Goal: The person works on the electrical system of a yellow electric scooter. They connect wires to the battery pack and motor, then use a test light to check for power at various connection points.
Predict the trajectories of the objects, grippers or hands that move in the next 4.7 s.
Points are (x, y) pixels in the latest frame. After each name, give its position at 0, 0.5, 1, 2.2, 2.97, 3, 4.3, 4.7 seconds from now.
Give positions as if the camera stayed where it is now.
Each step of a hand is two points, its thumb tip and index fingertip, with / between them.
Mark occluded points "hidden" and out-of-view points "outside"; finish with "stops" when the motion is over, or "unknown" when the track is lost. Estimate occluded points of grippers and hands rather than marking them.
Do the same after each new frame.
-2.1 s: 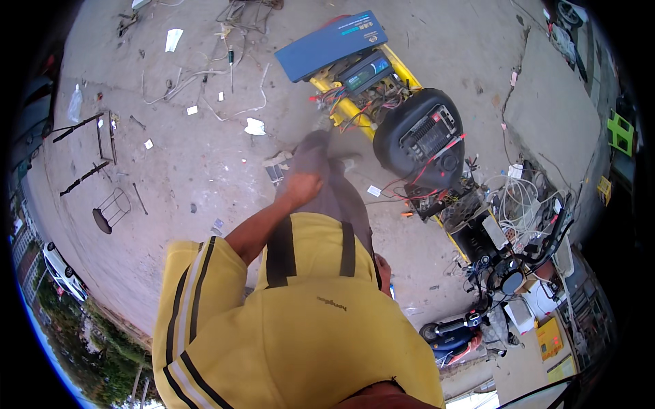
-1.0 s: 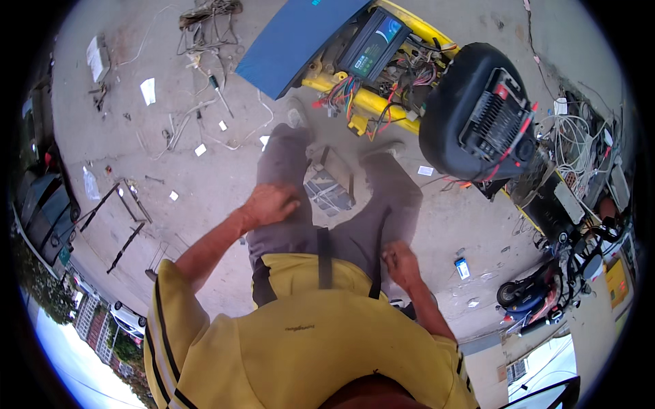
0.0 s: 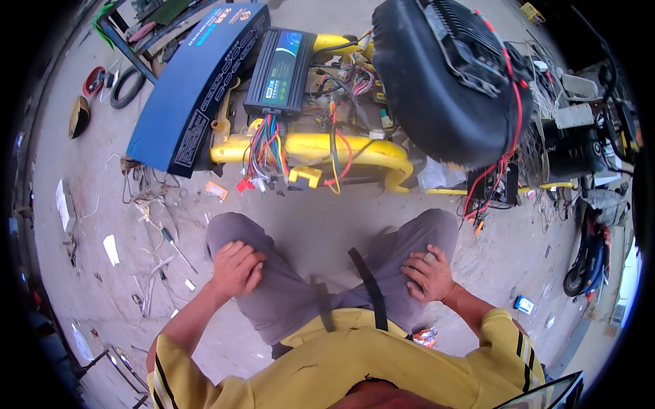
left hand: (258, 264)/(261, 259) (268, 249)/(267, 247) (261, 260)/(260, 258) (293, 268)/(289, 266) (292, 268)/(289, 264) (292, 268)/(289, 265) (291, 263)/(289, 261) (292, 261)/(289, 260)
right hand: (410, 284)/(405, 270) (379, 256)/(381, 250) (394, 176)/(396, 165) (409, 119)/(410, 108) (417, 127)/(416, 114) (417, 128)/(416, 114) (400, 124)/(404, 112) (402, 130)/(409, 116)

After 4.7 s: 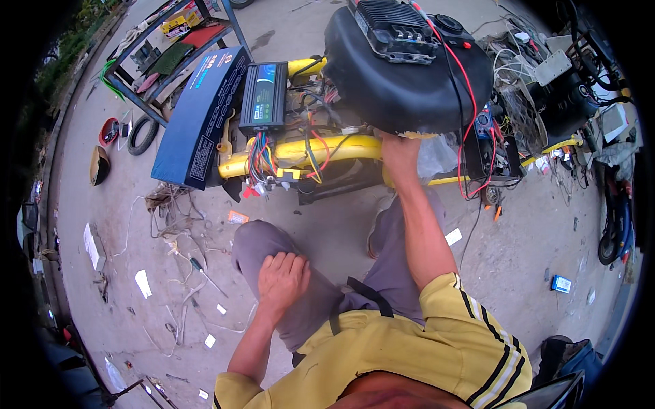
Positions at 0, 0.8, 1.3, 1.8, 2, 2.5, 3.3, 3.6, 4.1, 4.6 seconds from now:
right hand: (383, 126)/(386, 112) (377, 128)/(378, 120) (366, 127)/(370, 115) (376, 120)/(376, 120) (384, 117)/(380, 123) (390, 117)/(385, 121) (385, 124)/(384, 125) (388, 122)/(387, 122) (393, 115)/(392, 113) (391, 129)/(391, 125)

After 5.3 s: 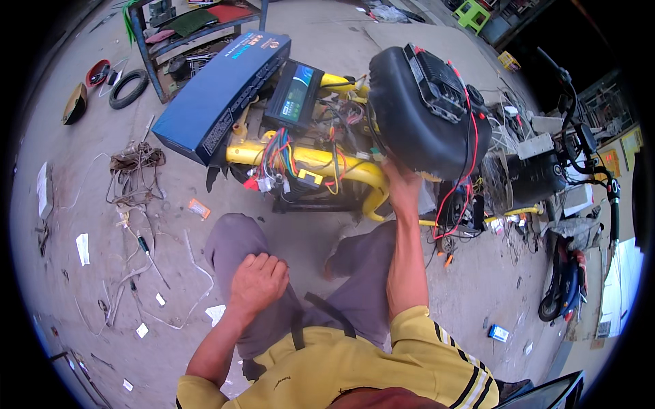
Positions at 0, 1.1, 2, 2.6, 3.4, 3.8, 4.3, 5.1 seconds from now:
left hand: (283, 272)/(279, 270) (284, 272)/(279, 271) (284, 274)/(281, 271) (325, 122)/(334, 107) (356, 108)/(357, 102) (364, 100)/(362, 104) (369, 102)/(368, 105) (359, 112)/(364, 103)
right hand: (384, 161)/(386, 150) (395, 157)/(388, 159) (394, 161)/(392, 161) (394, 165)/(393, 161) (393, 161)/(386, 162) (398, 159)/(391, 157) (397, 157)/(395, 150) (400, 155)/(398, 148)

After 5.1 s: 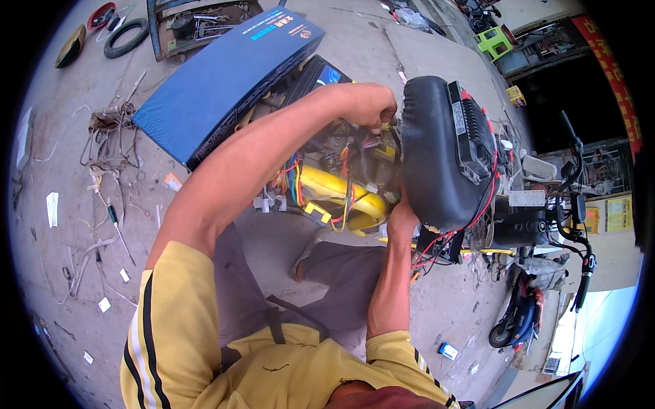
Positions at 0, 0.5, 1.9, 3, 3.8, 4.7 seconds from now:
left hand: (374, 131)/(381, 121) (373, 123)/(381, 115) (385, 107)/(388, 96) (389, 107)/(385, 105) (387, 105)/(385, 99) (377, 112)/(390, 96)
right hand: (402, 183)/(402, 174) (406, 185)/(401, 176) (412, 183)/(399, 186) (395, 185)/(397, 179) (383, 179)/(392, 168) (377, 145)/(389, 130)

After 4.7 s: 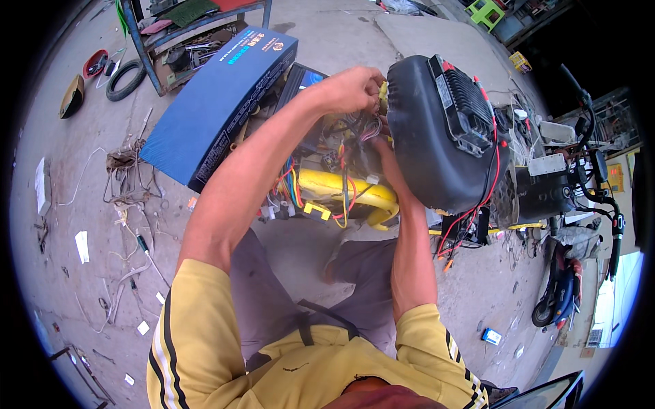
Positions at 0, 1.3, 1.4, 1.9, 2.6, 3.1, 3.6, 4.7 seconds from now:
left hand: (371, 105)/(381, 86) (366, 98)/(371, 94) (368, 96)/(373, 94) (372, 106)/(377, 100) (372, 95)/(374, 91) (370, 101)/(374, 102) (370, 93)/(369, 94) (368, 89)/(370, 88)
right hand: (378, 138)/(387, 120) (391, 144)/(395, 132) (391, 144)/(396, 131) (392, 143)/(399, 130) (387, 139)/(404, 126) (371, 136)/(381, 122) (379, 142)/(385, 121) (379, 143)/(386, 125)

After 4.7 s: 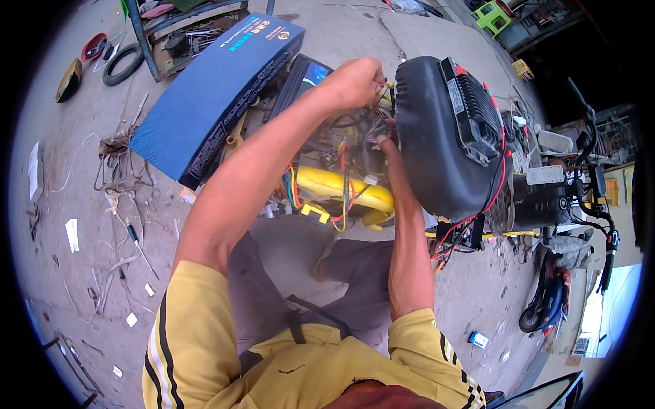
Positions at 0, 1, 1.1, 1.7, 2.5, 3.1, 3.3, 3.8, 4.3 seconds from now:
left hand: (373, 86)/(375, 85) (366, 98)/(373, 98) (369, 100)/(375, 99) (374, 102)/(374, 104) (370, 95)/(372, 90) (344, 248)/(361, 246) (332, 357)/(372, 353) outside/(390, 408) outside/(377, 404)
right hand: (381, 142)/(389, 124) (382, 141)/(395, 123) (381, 142)/(394, 124) (380, 143)/(393, 125) (393, 140)/(407, 125) (399, 165)/(403, 150) (401, 176)/(405, 163) (412, 177)/(413, 170) (405, 172)/(407, 167)

